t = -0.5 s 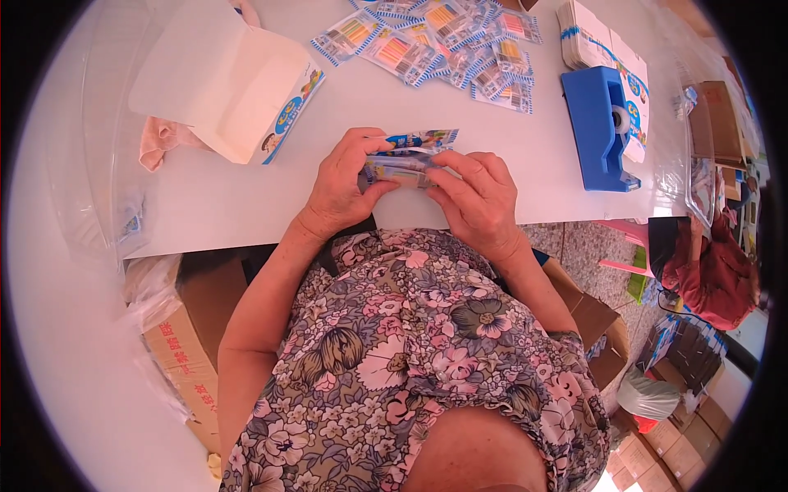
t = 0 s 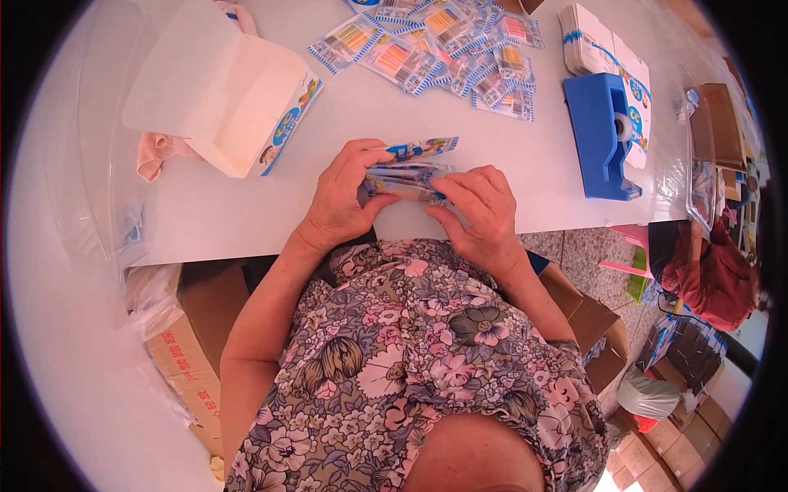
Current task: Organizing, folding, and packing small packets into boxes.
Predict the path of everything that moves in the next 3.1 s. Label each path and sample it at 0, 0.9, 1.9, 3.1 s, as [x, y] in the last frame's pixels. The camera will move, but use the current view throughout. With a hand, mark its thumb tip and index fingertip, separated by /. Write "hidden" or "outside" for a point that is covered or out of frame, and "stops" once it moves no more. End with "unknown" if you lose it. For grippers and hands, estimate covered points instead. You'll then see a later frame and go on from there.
stack of blue-edged candy packets: [408, 171] [412, 174] [403, 186] [401, 166]
clear blue-edged packet of candy sticks: [345, 42] [345, 42] [345, 42] [376, 135]
left hand: [392, 198]/[388, 154] [393, 199]/[394, 155] [390, 200]/[387, 162] [387, 178]/[377, 151]
right hand: [435, 207]/[437, 181] [451, 181]/[457, 167] [441, 184]/[447, 159] [399, 111]/[398, 99]

